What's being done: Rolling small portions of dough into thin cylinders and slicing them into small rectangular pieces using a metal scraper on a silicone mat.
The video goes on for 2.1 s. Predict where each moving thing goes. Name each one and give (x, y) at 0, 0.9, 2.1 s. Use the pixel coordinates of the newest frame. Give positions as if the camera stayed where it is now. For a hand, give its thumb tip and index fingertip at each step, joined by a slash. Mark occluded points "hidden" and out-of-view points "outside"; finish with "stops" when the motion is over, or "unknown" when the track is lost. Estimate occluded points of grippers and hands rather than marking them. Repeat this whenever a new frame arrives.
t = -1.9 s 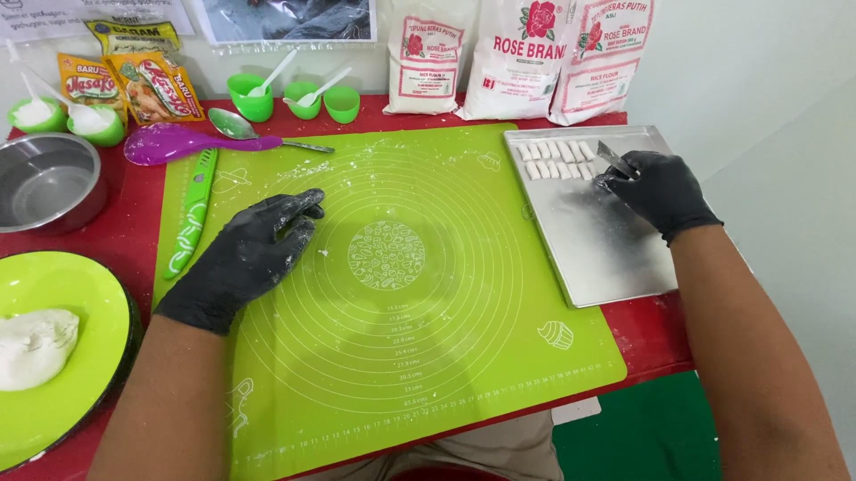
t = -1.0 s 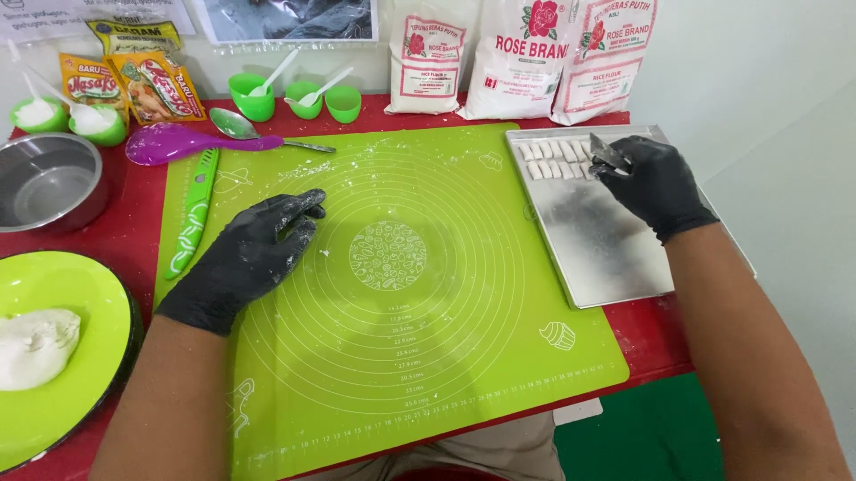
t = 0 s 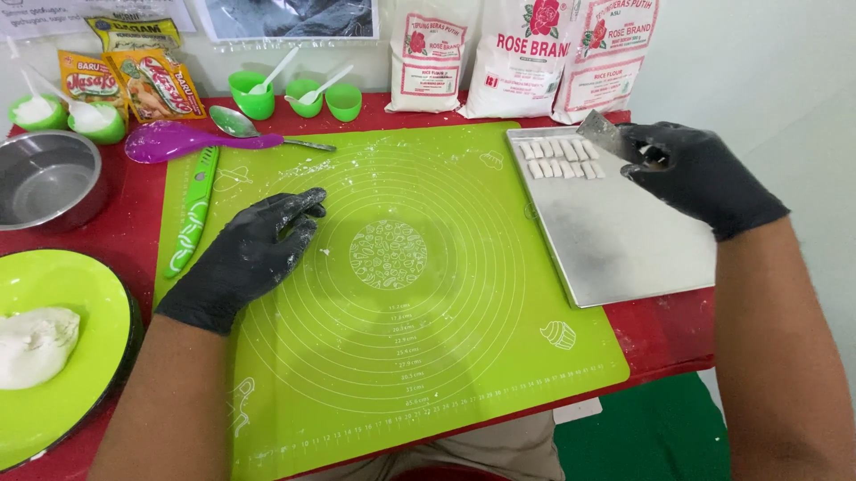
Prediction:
metal scraper with wooden handle: (625, 144) (681, 142) (659, 96)
right hand: (631, 172)/(624, 135) (683, 162)/(676, 145) (668, 121)/(664, 85)

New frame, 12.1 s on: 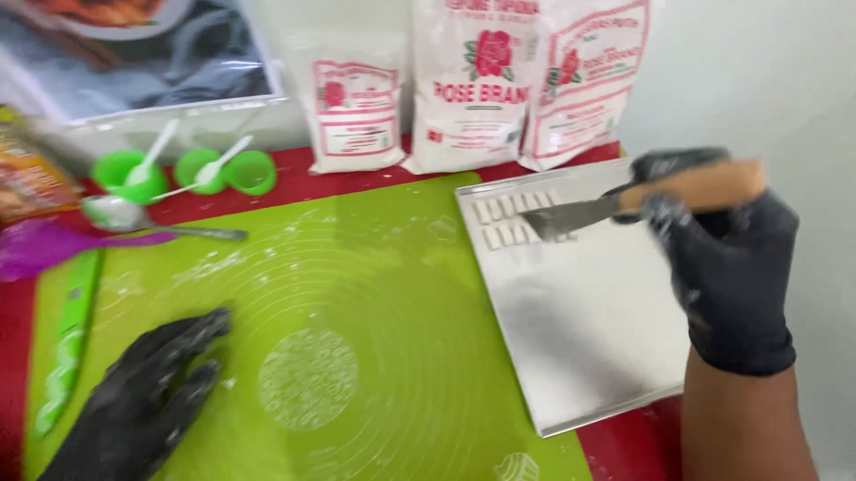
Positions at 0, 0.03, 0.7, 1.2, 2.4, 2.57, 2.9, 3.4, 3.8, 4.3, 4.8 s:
metal scraper with wooden handle: (639, 200) (618, 215) (386, 293) (408, 299) stops
left hand: (213, 379)/(222, 329) (213, 379)/(222, 329) (155, 361)/(134, 316) (95, 330)/(78, 297) (114, 319)/(125, 280) (110, 320)/(118, 278) (107, 317)/(108, 272) (85, 334)/(107, 279) (91, 330)/(111, 276) (87, 340)/(115, 284) (92, 342)/(119, 286)
right hand: (648, 203)/(655, 186) (626, 224)/(640, 203) (379, 355)/(360, 331) (233, 399)/(200, 332) (253, 329)/(256, 251) (243, 418)/(211, 344) (306, 409)/(274, 374) (585, 316)/(573, 273) (543, 341)/(543, 287) (594, 327)/(583, 314) (574, 345)/(577, 333)

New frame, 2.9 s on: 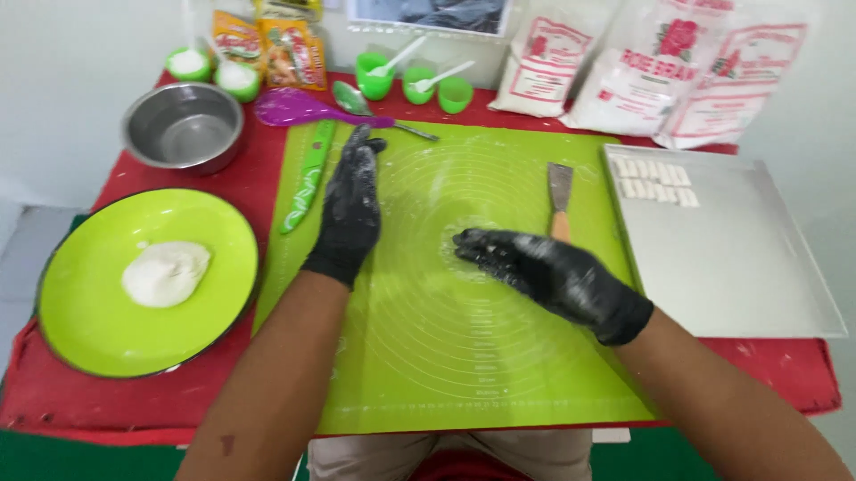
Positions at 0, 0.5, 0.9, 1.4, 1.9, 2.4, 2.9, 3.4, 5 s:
left hand: (359, 156)/(364, 127) (359, 157)/(369, 129) (356, 159)/(367, 130) (362, 160)/(372, 134) (368, 161)/(376, 136) (363, 161)/(373, 136) (368, 161)/(376, 137) (368, 161)/(378, 137) (410, 169)/(420, 135)
right hand: (515, 238)/(476, 221) (689, 272)/(685, 235) (650, 284)/(659, 239) (705, 273)/(699, 258) (684, 285)/(688, 276) (740, 239)/(750, 230) (764, 213)/(757, 206) (655, 301)/(659, 245) unknown

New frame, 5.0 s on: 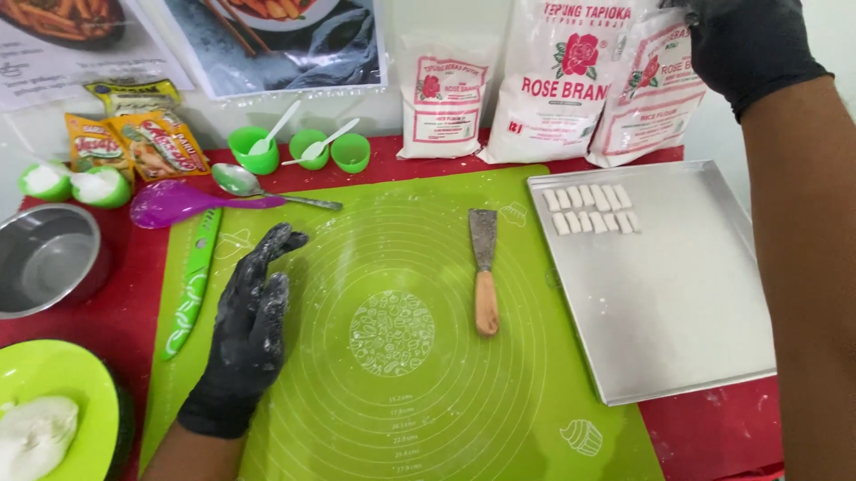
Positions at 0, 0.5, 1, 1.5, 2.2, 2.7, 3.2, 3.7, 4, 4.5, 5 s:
large Rose Brand rice flour bag: hidden hidden hidden (161, 180) (198, 170) (216, 176) (245, 181) (261, 185) (277, 184) (280, 194) (272, 194)
white plastic spoon: (330, 139) (330, 139) (330, 139) hidden hidden (399, 122) (374, 209) (372, 210) (371, 210) (370, 211) (393, 209)
left hand: (278, 279)/(288, 233) (273, 279)/(284, 232) (291, 288)/(299, 247) (119, 260)/(178, 208) (131, 252)/(136, 233) (150, 260)/(154, 226) (184, 257)/(186, 233) (227, 258)/(204, 232) (247, 237)/(216, 224) (237, 236)/(219, 228) (230, 241)/(212, 231)

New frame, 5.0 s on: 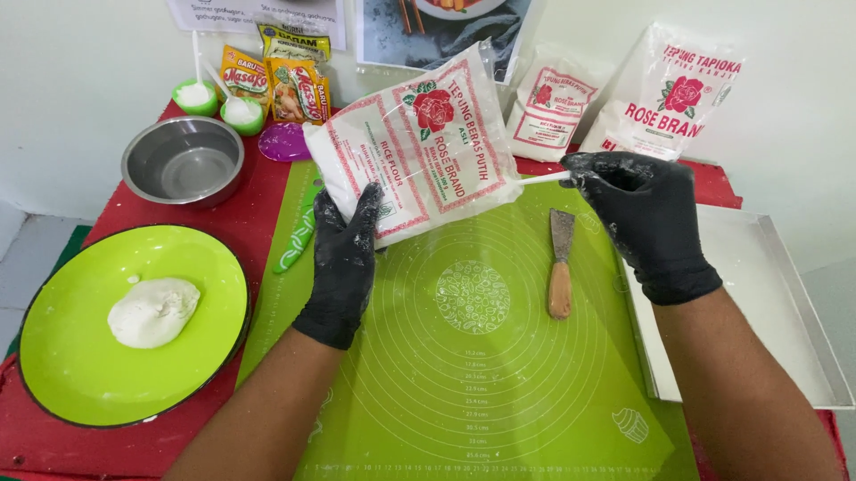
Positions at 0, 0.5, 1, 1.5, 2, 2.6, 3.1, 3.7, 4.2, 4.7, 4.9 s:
large Rose Brand rice flour bag: (415, 150) (411, 151) (407, 144) (400, 143) (396, 141) (397, 142) (403, 142) (403, 142) (405, 140) (407, 145) (413, 148)
white plastic spoon: (538, 179) (558, 182) (734, 249) (782, 316) (779, 274) (773, 268) (725, 293) (774, 366) (819, 329) (821, 280) (690, 228)
left hand: (379, 179)/(349, 170) (373, 193)/(350, 176) (370, 189)/(353, 164) (361, 194)/(347, 167) (356, 192)/(343, 167) (359, 191)/(343, 164) stops
right hand: (575, 173)/(573, 160) (611, 181)/(601, 165) (794, 270)/(784, 247) (840, 349)/(829, 328) (830, 299)/(819, 282) (832, 290)/(819, 272) (782, 307)/(772, 290) (846, 386)/(833, 368) outside outside (767, 257)/(762, 234)

